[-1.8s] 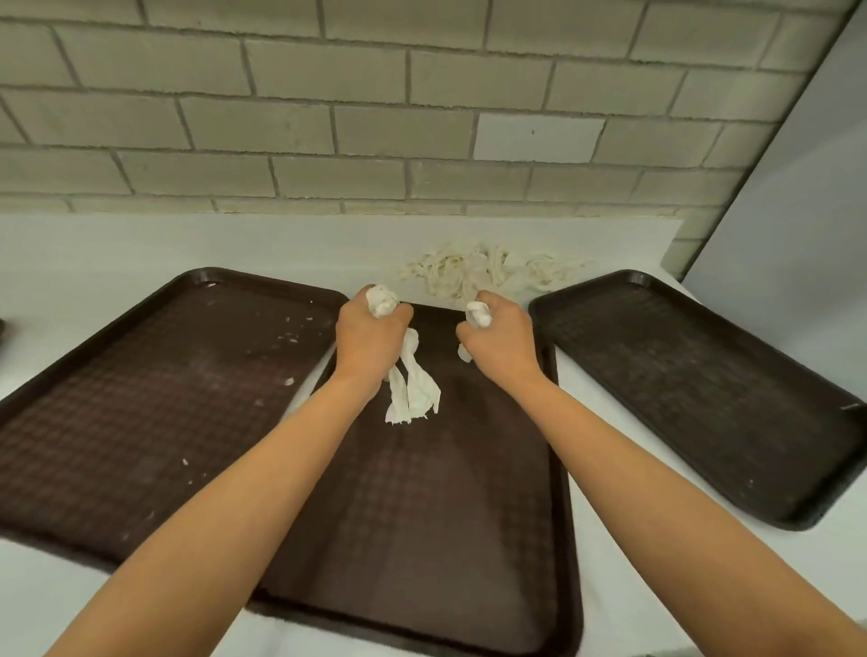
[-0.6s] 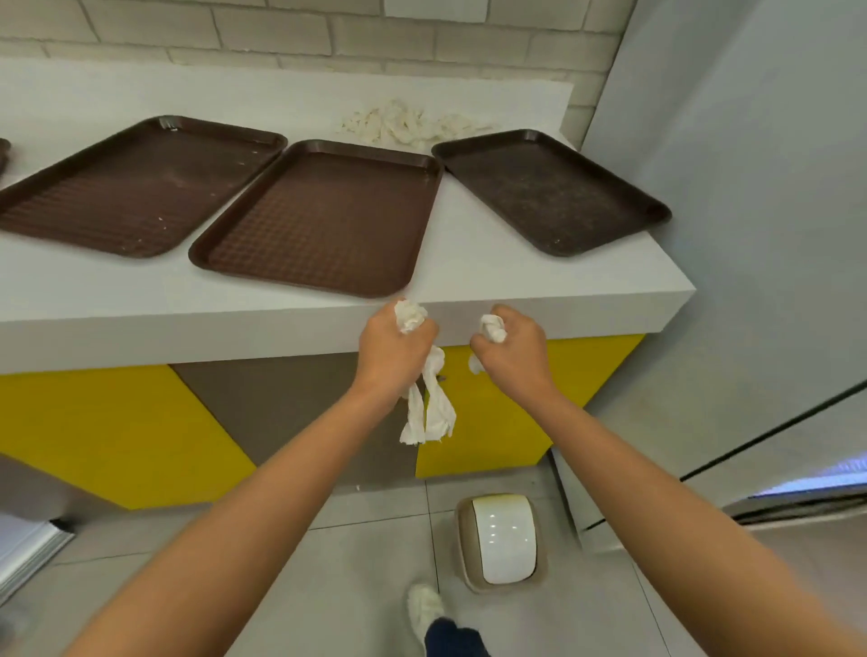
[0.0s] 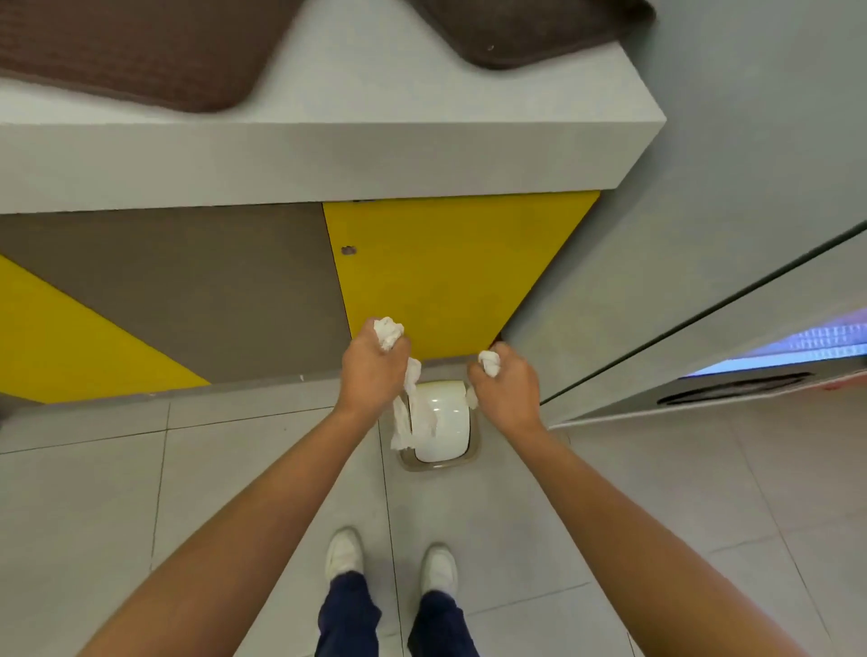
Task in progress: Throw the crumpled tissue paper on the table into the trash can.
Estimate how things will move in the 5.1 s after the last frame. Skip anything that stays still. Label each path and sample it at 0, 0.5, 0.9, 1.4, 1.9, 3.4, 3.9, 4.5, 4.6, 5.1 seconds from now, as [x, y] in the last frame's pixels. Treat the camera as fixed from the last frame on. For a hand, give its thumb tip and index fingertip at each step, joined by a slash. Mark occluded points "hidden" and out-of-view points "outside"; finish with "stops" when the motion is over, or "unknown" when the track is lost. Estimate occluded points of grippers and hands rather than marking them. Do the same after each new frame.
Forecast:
crumpled white tissue with long strips: [405, 379] [426, 403] [426, 409] [444, 419] [448, 440] hidden hidden hidden hidden hidden
crumpled white tissue: [488, 364] [482, 419] [463, 431] [447, 442] hidden hidden hidden hidden hidden hidden
white trash can swing lid: [442, 421] [442, 421] [442, 421] [443, 397] [439, 400] [444, 443] [444, 443] hidden hidden hidden
left hand: [402, 334]/[398, 339] [438, 397]/[425, 379] [425, 425]/[427, 397] [432, 434]/[440, 420] [436, 452]/[442, 434] [412, 339]/[403, 313] [269, 125]/[246, 107] outside outside outside
right hand: [475, 365]/[486, 376] [483, 415]/[484, 416] unknown

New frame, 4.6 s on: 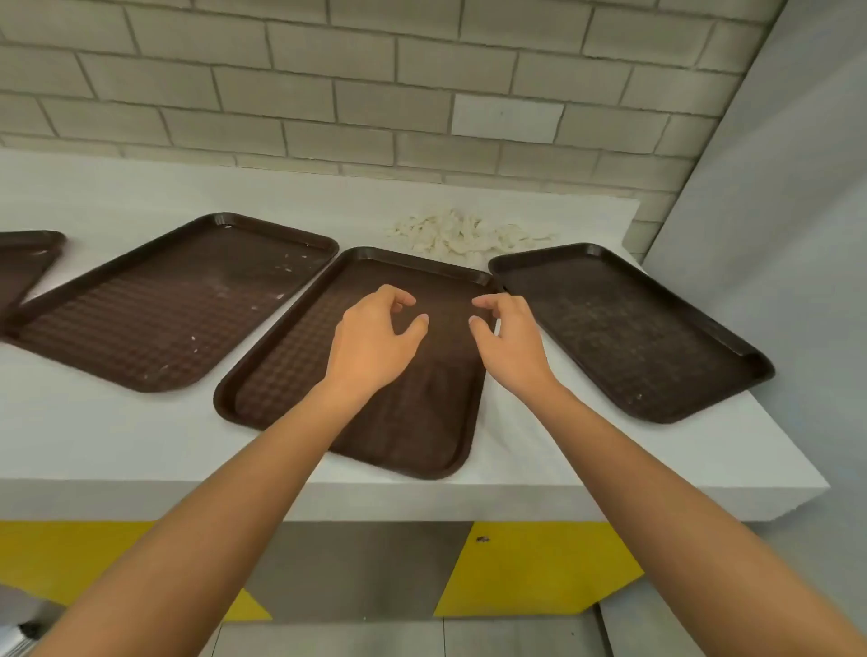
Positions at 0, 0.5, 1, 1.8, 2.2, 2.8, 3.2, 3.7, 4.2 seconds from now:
crumpled white tissue: hidden hidden [415, 212] [415, 212] [415, 212] [426, 216] [424, 205] [423, 189] [411, 185]
left hand: [425, 312]/[412, 297] [422, 246]/[409, 235] [412, 242]/[403, 228] [413, 236]/[407, 224] [415, 235]/[401, 218] [408, 231]/[401, 225] [414, 212]/[400, 216] [410, 187]/[422, 182] [411, 191]/[411, 196]
right hand: [474, 313]/[472, 296] [467, 258]/[470, 248] [440, 249]/[444, 236] [458, 215]/[456, 213] [465, 219]/[465, 215] [465, 215]/[472, 215] [461, 235]/[468, 207] [477, 214]/[466, 194] [470, 203]/[463, 194]

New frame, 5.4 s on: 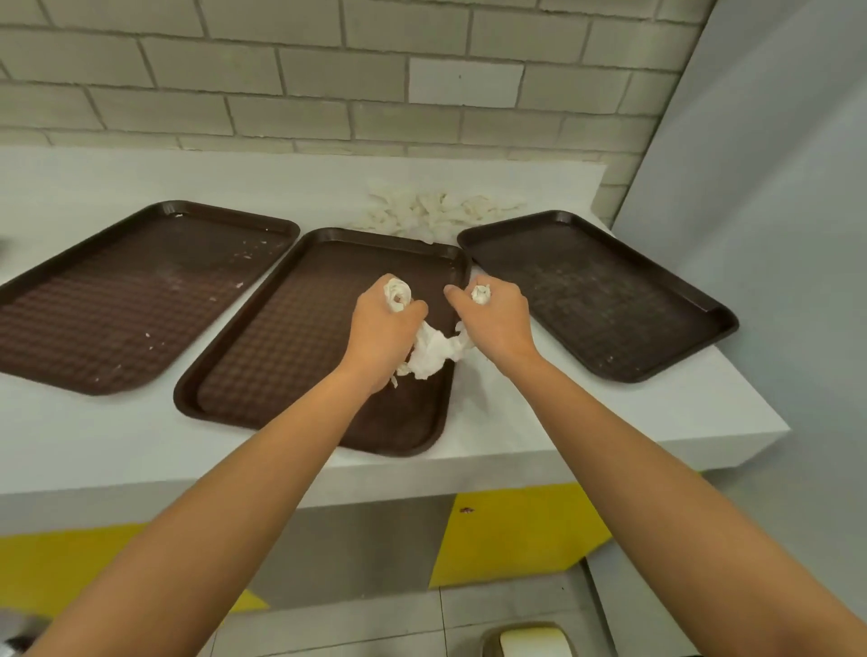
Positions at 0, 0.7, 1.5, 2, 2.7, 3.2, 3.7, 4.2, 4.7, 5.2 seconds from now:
white trash can swing lid: [535, 643] [535, 643] [535, 643] [535, 647] [536, 656] outside outside outside outside hidden
crumpled white tissue: [415, 332] [628, 635] outside outside hidden hidden hidden hidden hidden hidden
crumpled white tissue: [470, 318] [667, 598] outside outside hidden hidden hidden hidden hidden hidden
left hand: [417, 306]/[409, 309] [597, 555]/[596, 580] [536, 656]/outside outside outside outside outside [608, 604]/[587, 579] [484, 430]/[464, 400] [393, 284]/[379, 260]
right hand: [451, 286]/[465, 312] [636, 560]/[662, 589] outside outside outside outside outside [635, 573]/[603, 575] [536, 405]/[517, 394] [437, 276]/[440, 263]

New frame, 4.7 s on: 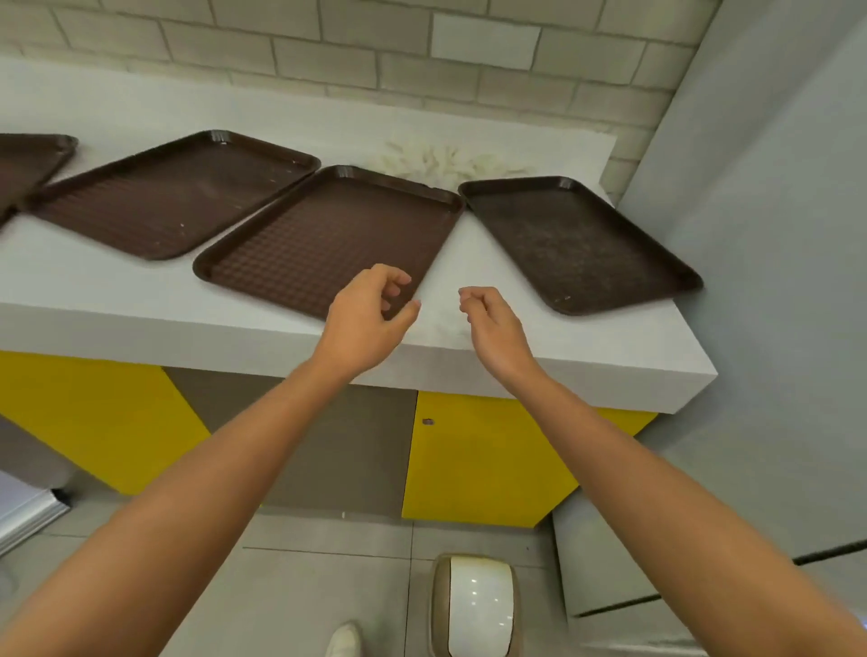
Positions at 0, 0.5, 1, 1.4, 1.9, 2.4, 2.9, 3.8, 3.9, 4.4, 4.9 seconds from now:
small white tissue wad: hidden hidden hidden hidden [379, 128] [379, 128] [385, 120] [369, 83] [369, 89] [336, 82] [281, 136]
ragged white tissue: hidden hidden [450, 172] [450, 172] [450, 172] [462, 167] [454, 167] [439, 174] [437, 176] [434, 170] [427, 222]
left hand: [416, 300]/[407, 278] [374, 194]/[367, 174] [385, 167]/[377, 154] [384, 167]/[378, 155] [386, 154]/[379, 143] [404, 171]/[392, 158] [396, 146]/[392, 152] [393, 134]/[378, 140] [393, 141]/[378, 144] [369, 138]/[350, 146] [339, 179]/[327, 204]
right hand: [467, 293]/[457, 289] [413, 193]/[421, 187] [410, 169]/[424, 162] [405, 173]/[408, 167] [418, 157]/[422, 166] [435, 130]/[439, 147] [431, 117]/[432, 137] [422, 120]/[430, 128] [421, 119]/[430, 123] [412, 121]/[418, 114] [405, 171]/[383, 166]

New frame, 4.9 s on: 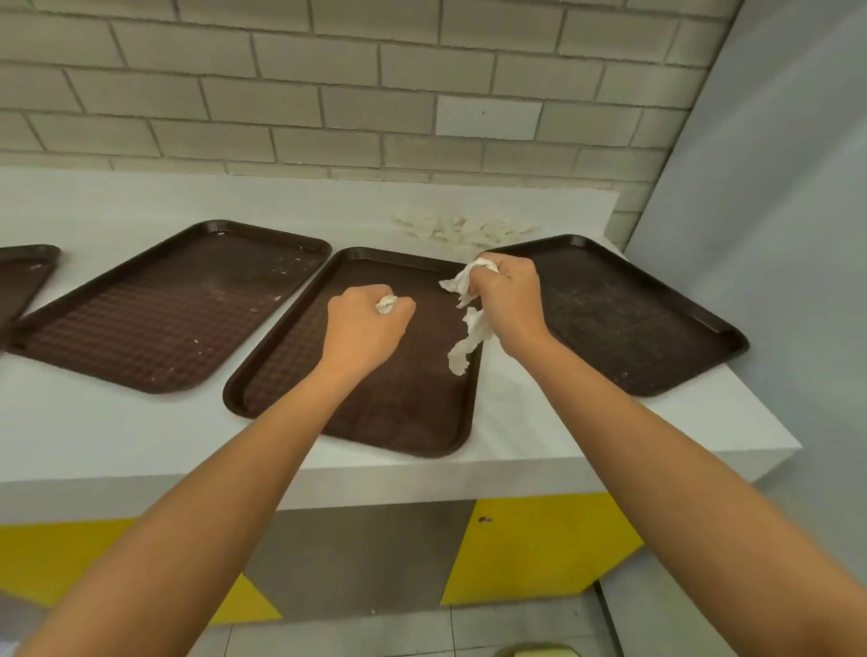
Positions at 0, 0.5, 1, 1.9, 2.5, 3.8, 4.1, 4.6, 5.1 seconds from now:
white trash can swing lid: [545, 653] [545, 653] [545, 653] [545, 653] [545, 653] outside outside outside outside
small white tissue wad: [387, 303] [578, 501] outside outside outside hidden hidden hidden hidden
ragged white tissue: [471, 314] [561, 403] [652, 556] outside outside hidden hidden hidden hidden
left hand: [399, 298]/[384, 323] [508, 404]/[477, 428] [664, 604]/[633, 632] outside outside outside outside outside outside
right hand: [474, 286]/[462, 291] [610, 395]/[642, 416] outside/[746, 614] outside outside outside outside outside outside

